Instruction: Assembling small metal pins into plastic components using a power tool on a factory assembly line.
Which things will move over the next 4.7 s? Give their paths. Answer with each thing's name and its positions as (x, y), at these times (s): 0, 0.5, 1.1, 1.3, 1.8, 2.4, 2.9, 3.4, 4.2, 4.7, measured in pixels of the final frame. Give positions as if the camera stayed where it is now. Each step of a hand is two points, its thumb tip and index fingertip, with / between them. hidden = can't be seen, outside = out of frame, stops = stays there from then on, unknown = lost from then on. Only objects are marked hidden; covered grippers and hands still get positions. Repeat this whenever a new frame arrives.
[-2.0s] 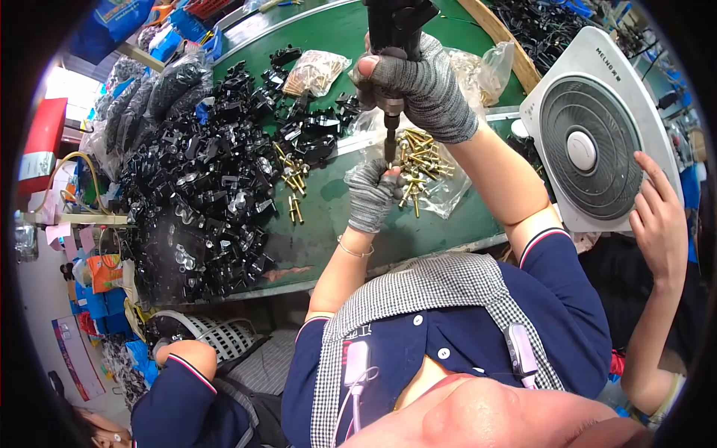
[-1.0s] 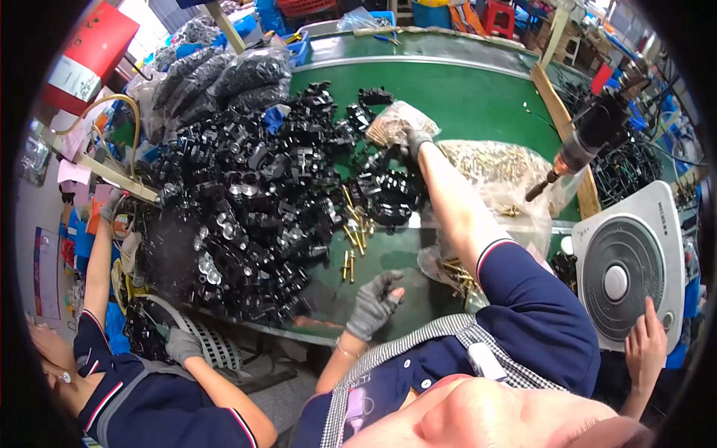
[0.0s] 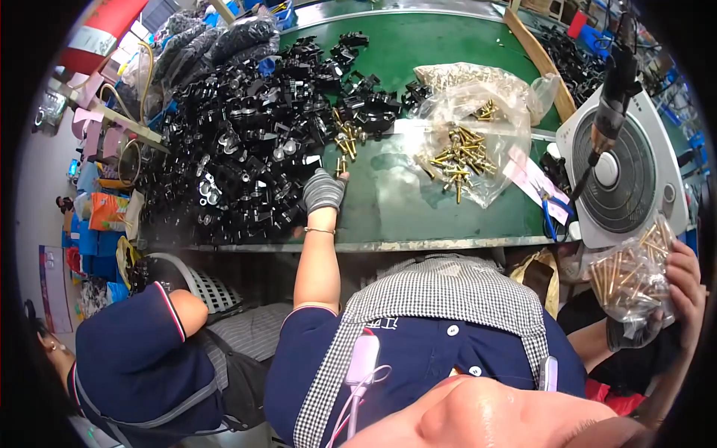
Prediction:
black hanging power screwdriver: (612, 106) (612, 106) (612, 106) (612, 106) (612, 106) (612, 106) (612, 106) (612, 106) (612, 106) (421, 28)
small sealed bag of brass bolts: (630, 278) (673, 301) hidden hidden hidden hidden hidden hidden hidden hidden
handful of brass bolts: (346, 137) (346, 137) (346, 137) (346, 137) (347, 132) (381, 169) stops
brass bolt with washer: (344, 166) (356, 163) (384, 179) (381, 194) (398, 206) (373, 191) (368, 189) (415, 207) hidden hidden
left hand: (342, 174)/(324, 180) (360, 168)/(361, 172) (387, 192)/(390, 189) (381, 194)/(377, 192) (399, 207)/(397, 202) (373, 197)/(376, 195) (365, 199)/(369, 195) (412, 208)/(407, 200) (401, 172)/(405, 173) (387, 176)/(386, 173)
right hand: (674, 305)/(672, 270) (653, 332)/(669, 327) (409, 170)/(412, 173) (413, 189)/(413, 182) (343, 151)/(341, 142) (351, 114)/(347, 102) (356, 108)/(359, 106) (343, 116)/(347, 113) outside (409, 37)/(376, 13)

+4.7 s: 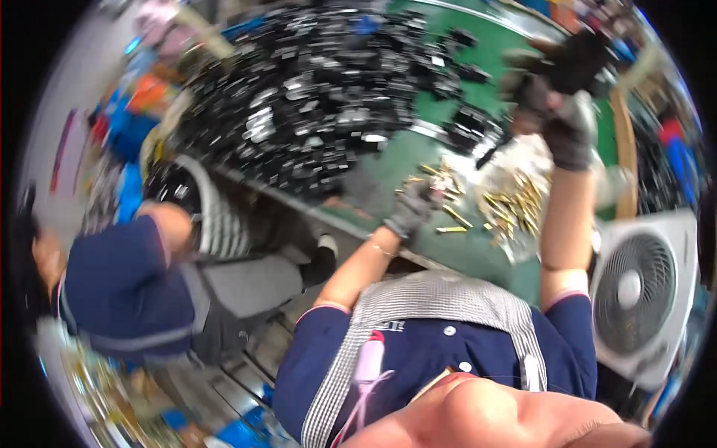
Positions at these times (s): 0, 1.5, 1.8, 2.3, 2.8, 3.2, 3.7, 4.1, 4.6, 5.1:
black hanging power screwdriver: (555, 78) (590, 136) (590, 138) (595, 143) (597, 142) (588, 140) (601, 149) (624, 160) (590, 154) (593, 162)
brass bolt with washer: hidden (493, 195) (492, 197) (508, 195) (511, 191) (515, 191) (526, 188) hidden hidden hidden
brass bolt with washer: hidden (433, 192) (433, 192) (433, 192) (433, 192) (433, 192) (433, 192) (425, 186) (443, 201) (516, 217)
left hand: (444, 191)/(443, 187) (497, 201)/(497, 204) (497, 201)/(498, 200) (522, 199)/(519, 201) (520, 197)/(513, 208) (524, 198)/(516, 209) (537, 196)/(535, 195) (417, 193)/(409, 180) (438, 207)/(434, 202) (503, 223)/(506, 222)
right hand: (555, 100)/(526, 43) (617, 118)/(600, 117) (617, 120)/(598, 125) (618, 126)/(606, 127) (620, 121)/(611, 124) (599, 114)/(591, 120) (616, 127)/(605, 127) (634, 164)/(627, 129) (617, 145)/(596, 106) (618, 182)/(610, 134)

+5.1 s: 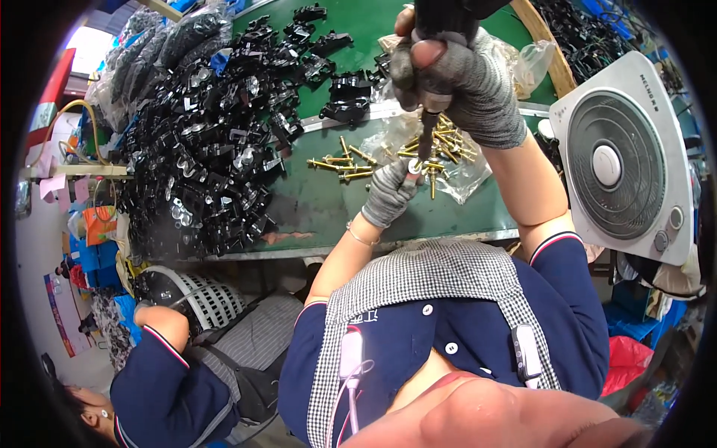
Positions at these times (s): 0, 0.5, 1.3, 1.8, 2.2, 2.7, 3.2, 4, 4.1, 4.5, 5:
black hanging power screwdriver: (439, 62) (443, 50) (464, 43) (418, 49) (443, 52) (455, 47) (472, 41) (453, 51) (451, 50) (459, 47) (469, 43)
brass bolt with washer: (414, 166) (419, 147) hidden hidden hidden hidden hidden hidden hidden hidden hidden
brass bolt with washer: (324, 165) (324, 165) (319, 155) (392, 151) (408, 151) (425, 133) hidden hidden hidden hidden hidden
brass bolt with washer: hidden hidden hidden hidden hidden hidden (330, 151) (409, 149) (409, 148) (422, 133) hidden
brass bolt with washer: hidden hidden hidden hidden hidden hidden hidden (349, 146) (349, 146) (349, 146) (327, 152)
left hand: (419, 171)/(424, 168) (423, 153)/(423, 156) (332, 160)/(318, 169) (393, 159)/(393, 163) (413, 160)/(413, 154) (426, 141)/(422, 144) (342, 160)/(325, 169) (413, 154)/(416, 156) (414, 151)/(416, 153) (427, 136)/(428, 138) (326, 160)/(327, 151)
right hand: (434, 75)/(408, 21) (423, 37)/(415, 30) (454, 20)/(438, 5) (397, 20)/(385, 47) (428, 26)/(408, 45) (436, 27)/(418, 34) (462, 8)/(451, 15) (452, 48)/(418, 50) (439, 24)/(414, 47) (435, 20)/(424, 31) (451, 17)/(456, 28)

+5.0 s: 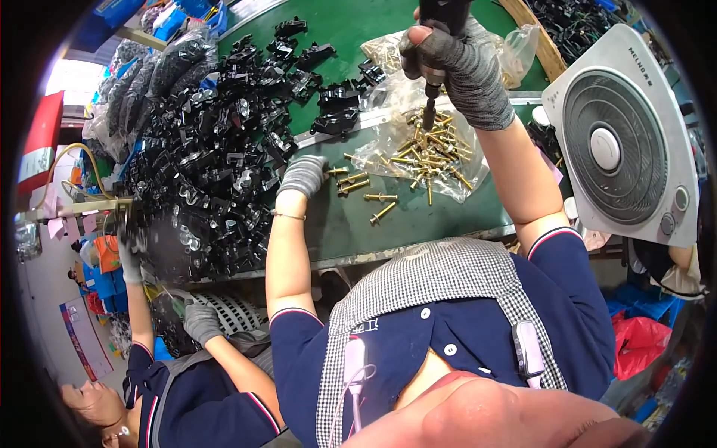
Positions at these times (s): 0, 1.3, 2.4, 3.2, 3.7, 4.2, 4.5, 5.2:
black hanging power screwdriver: (439, 45) (421, 59) (401, 58) (423, 52) (440, 51) (441, 54) (424, 69) (435, 60)
brass bolt with washer: (323, 165) (406, 154) hidden hidden hidden hidden hidden hidden
brass bolt with washer: hidden hidden (380, 159) (405, 142) hidden hidden hidden hidden
brass bolt with washer: hidden hidden hidden hidden hidden (395, 174) (403, 177) (412, 148)
left hand: (324, 171)/(324, 162) (413, 157)/(410, 159) (380, 165)/(383, 164) (412, 147)/(410, 142) (407, 170)/(385, 163) (397, 187)/(402, 184) (405, 182)/(411, 184) (417, 152)/(416, 148)
right hand: (414, 21)/(425, 30) (397, 58)/(392, 41) (387, 43)/(380, 25) (393, 61)/(387, 49) (413, 27)/(422, 19) (425, 43)/(412, 24) (407, 74)/(387, 46) (415, 62)/(402, 37)

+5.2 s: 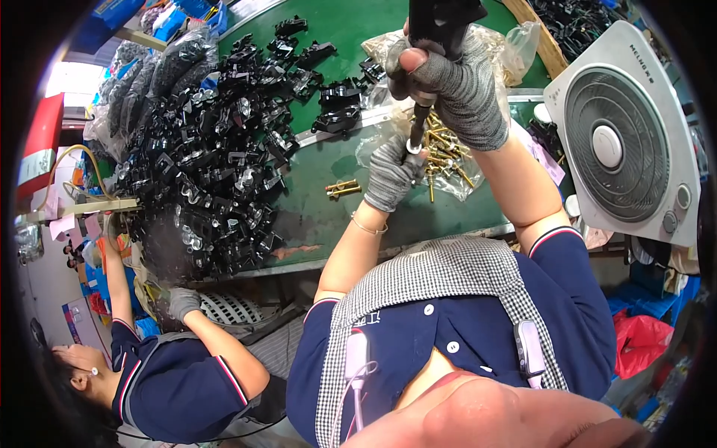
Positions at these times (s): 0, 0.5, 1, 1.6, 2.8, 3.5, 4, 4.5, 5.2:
black hanging power screwdriver: (435, 58) (443, 51) (436, 58) (407, 69) (440, 40) (430, 44) (426, 48) (451, 51) (413, 75)
left hand: (418, 150)/(418, 146) (358, 197)/(349, 194) (348, 195)/(333, 196) (386, 179)/(390, 174) (410, 142)/(412, 151) (414, 144)/(413, 158) (415, 141)/(417, 150) (389, 191)/(387, 186) (392, 176)/(396, 175)
right hand: (414, 60)/(401, 36) (424, 20)/(420, 28) (415, 34)/(407, 45) (399, 65)/(372, 38) (408, 29)/(417, 5) (404, 16)/(404, 15) (388, 23)/(386, 7) (422, 12)/(424, 4) (381, 50)/(382, 39)

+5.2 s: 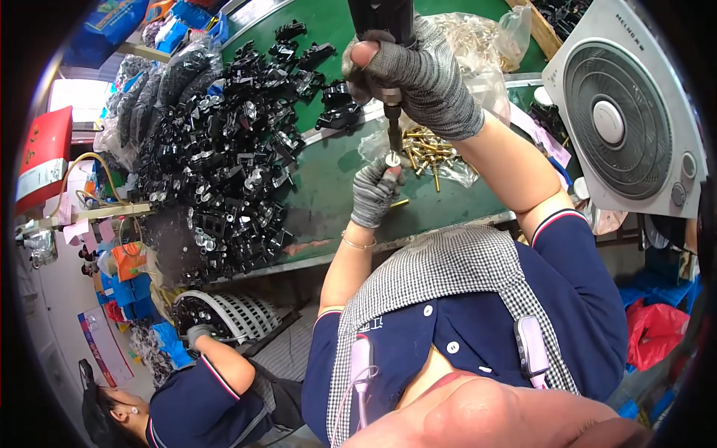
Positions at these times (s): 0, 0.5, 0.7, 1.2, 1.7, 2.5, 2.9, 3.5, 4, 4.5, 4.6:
black hanging power screwdriver: (387, 56) (400, 46) (404, 41) (416, 30) outside stops
brass bolt with washer: (393, 160) (399, 150) (400, 140) (408, 125) hidden hidden hidden hidden hidden hidden hidden
left hand: (397, 167)/(400, 166) (406, 151)/(408, 152) (409, 139)/(409, 141) (419, 126)/(415, 122) (383, 203)/(377, 195) (441, 159)/(437, 156) (450, 150)/(453, 145) (452, 158)/(453, 153) (440, 153)/(440, 150) (435, 153)/(437, 150) (432, 152)/(434, 150)
right hand: (357, 39)/(363, 30) (364, 32)/(367, 24) (362, 28)/(367, 19) (374, 13)/outside (446, 130)/(439, 106) (654, 226)/(654, 215) (678, 153)/(680, 150) (635, 126)/(633, 120) unknown

